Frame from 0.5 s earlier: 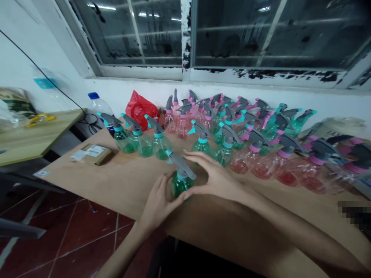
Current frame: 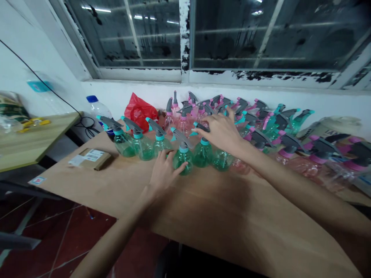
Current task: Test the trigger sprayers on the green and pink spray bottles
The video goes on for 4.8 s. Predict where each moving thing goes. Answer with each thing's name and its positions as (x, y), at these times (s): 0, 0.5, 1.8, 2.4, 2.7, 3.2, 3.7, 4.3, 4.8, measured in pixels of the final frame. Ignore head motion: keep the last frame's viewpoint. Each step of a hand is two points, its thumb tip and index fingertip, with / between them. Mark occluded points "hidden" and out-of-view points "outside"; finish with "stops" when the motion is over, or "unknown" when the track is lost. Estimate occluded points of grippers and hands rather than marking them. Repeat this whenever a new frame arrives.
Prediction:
green spray bottle: (183, 158) (181, 150) (185, 145) stops
green spray bottle: (202, 151) (202, 152) (246, 196) (263, 202) (268, 197) (269, 195) (269, 194) (267, 193) (265, 192)
left hand: (187, 162)/(178, 151) (183, 155)/(176, 145) (262, 220)/(247, 183) (275, 231)/(266, 190) (250, 215)/(251, 179) (252, 217)/(250, 184) (251, 215)/(249, 184) stops
right hand: (194, 130)/(202, 124) (201, 129)/(202, 128) (268, 193)/(266, 176) (282, 188)/(284, 183) (281, 183)/(277, 175) (278, 180)/(277, 176) (274, 177)/(268, 167) (268, 176)/(264, 165) (266, 174)/(265, 172)

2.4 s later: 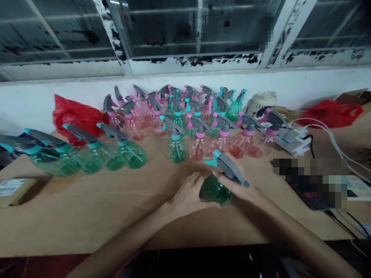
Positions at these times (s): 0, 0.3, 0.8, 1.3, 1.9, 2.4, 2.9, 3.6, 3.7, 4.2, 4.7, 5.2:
green spray bottle: (217, 184) (218, 179) (219, 177) (218, 176) (216, 176) (216, 175) (215, 176) (213, 178) (213, 178) (213, 177) (218, 179) (218, 180)
left hand: (220, 210)/(212, 174) (203, 201)/(201, 168) (205, 203)/(202, 172) (204, 201)/(201, 172) (204, 202)/(201, 173) (204, 200)/(201, 173) stops
right hand: (215, 172)/(216, 167) (216, 167)/(211, 160) (214, 165)/(211, 162) (208, 163)/(205, 155) (204, 163)/(201, 154) (204, 162)/(205, 159) unknown

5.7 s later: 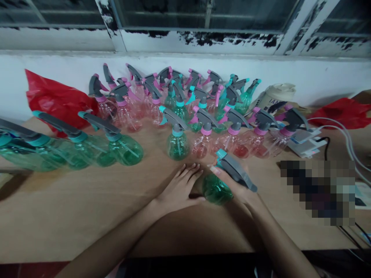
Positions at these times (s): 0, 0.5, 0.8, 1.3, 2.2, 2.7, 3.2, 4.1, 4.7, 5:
green spray bottle: (221, 182) (222, 183) (221, 183) (222, 184) (191, 192) (163, 170) (154, 156) (151, 148) (152, 144) (152, 144)
left hand: (205, 201)/(203, 172) (206, 201)/(203, 171) (205, 201)/(203, 172) (205, 201)/(204, 172) (198, 217)/(187, 184) (165, 190)/(155, 163) (152, 197)/(145, 179) (152, 197)/(146, 181) (174, 199)/(170, 179) (173, 199)/(170, 179)
right hand: (211, 170)/(212, 168) (213, 176)/(211, 162) (213, 175)/(210, 161) (216, 173)/(213, 168) (180, 196)/(194, 168) (156, 175)/(166, 165) (143, 153)/(156, 147) (143, 151)/(156, 136) (179, 154)/(187, 137) (172, 150)/(185, 132)

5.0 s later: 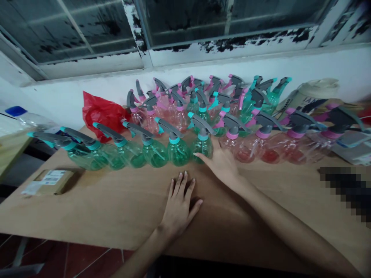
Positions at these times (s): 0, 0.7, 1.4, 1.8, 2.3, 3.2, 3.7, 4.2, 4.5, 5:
green spray bottle: (203, 145) (212, 174) (247, 191) (271, 190) (270, 187) (269, 186) (268, 184) stops
left hand: (199, 200)/(194, 181) (205, 201)/(194, 172) (243, 211)/(232, 182) (248, 213)/(243, 178) (239, 206)/(234, 173) unknown
right hand: (198, 152)/(209, 135) (208, 186)/(222, 173) (248, 200)/(246, 166) (259, 174)/(258, 166) (261, 172)/(254, 167) (255, 174)/(250, 164) (254, 172)/(249, 161) (254, 170)/(253, 169) (253, 173)/(250, 162) (254, 175)/(249, 159)

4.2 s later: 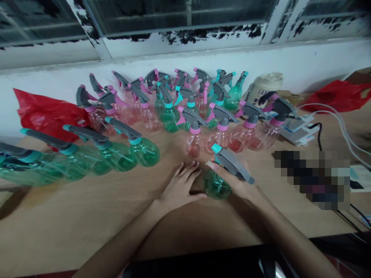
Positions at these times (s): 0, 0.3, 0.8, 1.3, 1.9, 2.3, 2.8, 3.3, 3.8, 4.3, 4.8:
right hand: (210, 166)/(210, 165) (209, 168)/(207, 158) (211, 170)/(207, 156) (213, 170)/(207, 161) (214, 171)/(207, 158) (214, 171)/(207, 160) (215, 167)/(212, 162) (214, 169)/(215, 164) (215, 169)/(210, 162) (215, 169)/(214, 167) (208, 170)/(215, 171)

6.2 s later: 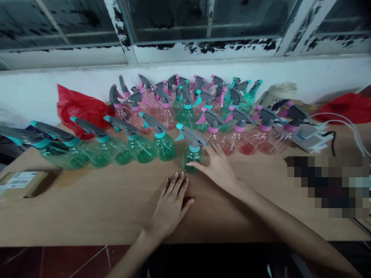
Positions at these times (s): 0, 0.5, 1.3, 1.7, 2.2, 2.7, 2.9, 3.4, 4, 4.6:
green spray bottle: (193, 155) (187, 142) (187, 138) stops
pink spray bottle: (212, 137) (212, 137) (212, 137) (210, 137) (218, 161) (243, 189) (249, 192) (263, 187) (258, 182) (255, 184)
left hand: (193, 199)/(189, 180) (195, 198)/(188, 180) (192, 196)/(187, 178) (195, 194)/(191, 179) (200, 194)/(195, 173) (240, 208)/(228, 175) (250, 214)/(235, 180) (244, 212)/(234, 174) (239, 213)/(225, 176) (238, 209)/(224, 176)
right hand: (189, 163)/(198, 150) (182, 149)/(192, 136) (213, 142)/(214, 139) (207, 140)/(216, 128) (213, 166)/(223, 156) (243, 193)/(249, 183) (251, 187)/(251, 166) (254, 173)/(249, 161) (251, 171)/(252, 171) (246, 172)/(241, 156)

